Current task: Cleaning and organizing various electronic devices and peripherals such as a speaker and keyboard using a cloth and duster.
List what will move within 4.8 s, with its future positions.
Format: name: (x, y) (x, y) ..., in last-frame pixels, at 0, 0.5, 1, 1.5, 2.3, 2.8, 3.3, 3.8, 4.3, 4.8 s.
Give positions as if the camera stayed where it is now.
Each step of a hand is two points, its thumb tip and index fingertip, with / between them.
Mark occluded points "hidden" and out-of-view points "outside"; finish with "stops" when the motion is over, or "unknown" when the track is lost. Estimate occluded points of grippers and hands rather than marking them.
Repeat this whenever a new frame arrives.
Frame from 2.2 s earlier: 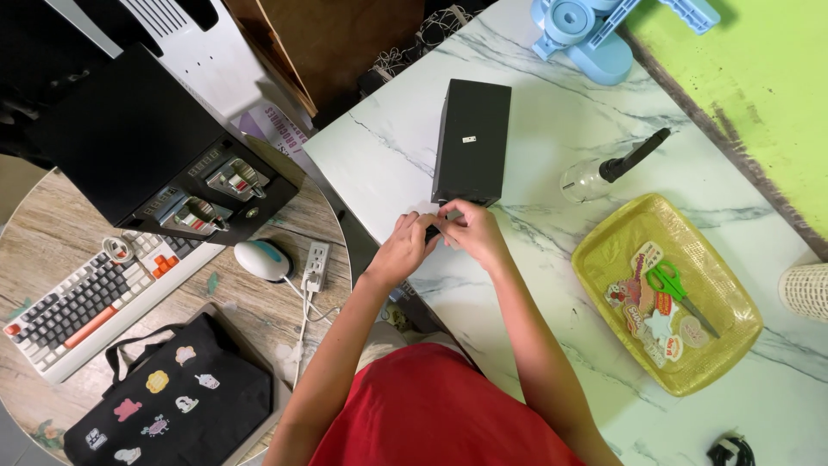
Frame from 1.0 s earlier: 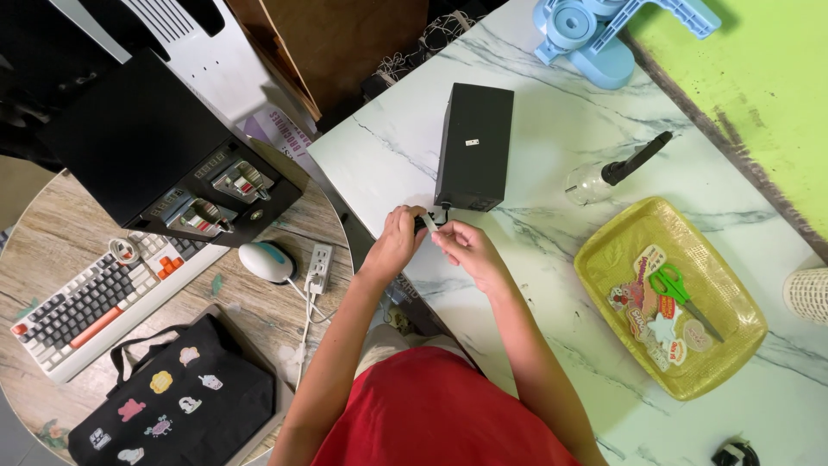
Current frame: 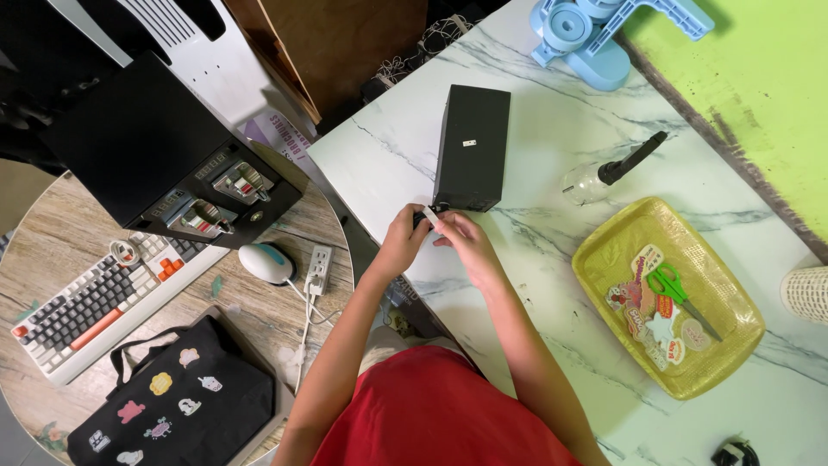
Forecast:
coiled black speaker cable with white tie: (422, 220) (424, 227) (420, 230) (416, 226) (417, 230) (415, 224) (415, 235) (414, 237) (404, 227) (406, 230)
left hand: (427, 220)/(422, 208) (426, 220)/(430, 217) (425, 224)/(423, 217) (423, 233)/(413, 218) (419, 238)/(414, 219) (423, 231)/(411, 211) (414, 234)/(412, 221) (415, 249)/(415, 229) (400, 251)/(409, 240) (402, 255)/(410, 245)
right hand: (442, 222)/(437, 226) (440, 227)/(436, 230) (429, 229)/(429, 234) (446, 234)/(447, 231) (441, 228)/(432, 227) (438, 221)/(431, 224) (432, 244)/(433, 235) (436, 232)/(432, 224) (416, 229)/(416, 226) (414, 235)/(417, 229)

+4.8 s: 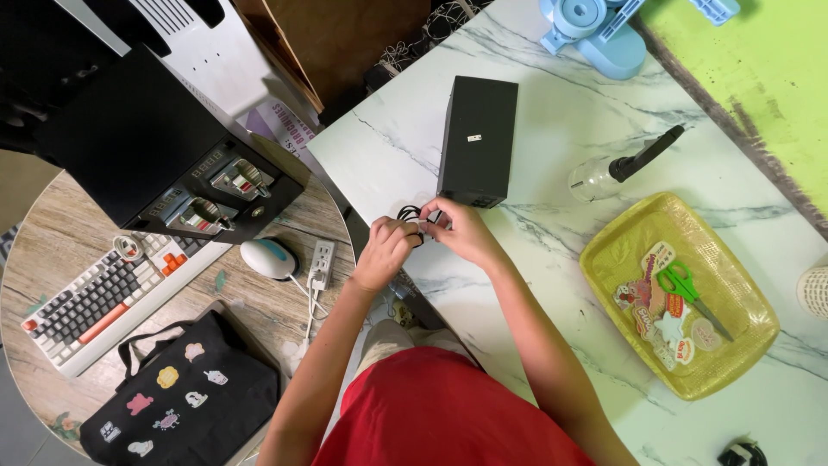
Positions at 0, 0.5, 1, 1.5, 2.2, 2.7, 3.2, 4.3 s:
coiled black speaker cable with white tie: (413, 221) (409, 221) (408, 229) (408, 232) (426, 229) (426, 230) (427, 232) (441, 221)
left hand: (409, 247)/(417, 237) (413, 246)/(414, 228) (415, 248)/(409, 232) (417, 246)/(412, 225) (436, 239)/(436, 221) (430, 224)/(433, 219) (419, 217)/(427, 218) (437, 216)/(430, 214)
right hand: (421, 227)/(425, 220) (423, 223)/(425, 220) (423, 221)/(426, 218) (427, 223)/(428, 222) (441, 226)/(439, 220) (440, 227)/(434, 216) (443, 221)/(445, 210) (446, 227)/(440, 221)

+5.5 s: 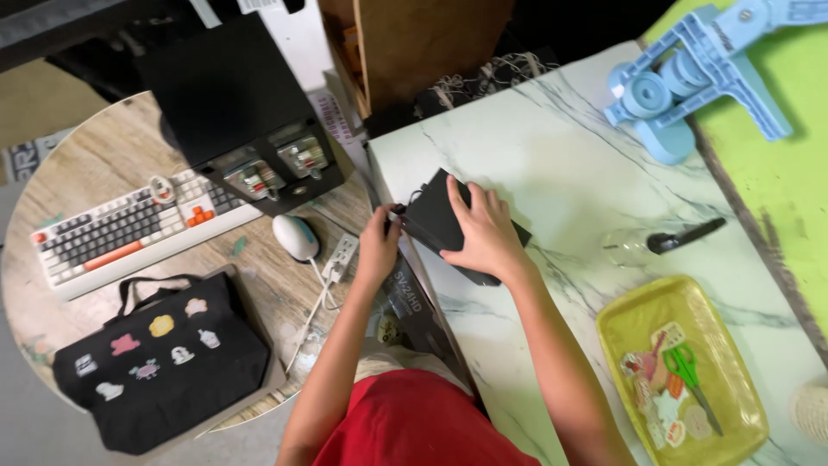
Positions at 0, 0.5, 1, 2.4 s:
black box speaker: (459, 228) (331, 333) (99, 386) (84, 275)
coiled black speaker cable with white tie: (395, 216) (296, 303) (122, 368) (109, 293)
left hand: (398, 220)/(395, 209) (292, 316)/(288, 301) (124, 375)/(114, 356) (105, 303)/(88, 290)
right hand: (444, 255)/(453, 178) (344, 363)/(329, 285) (158, 409)/(106, 345) (138, 285)/(69, 262)

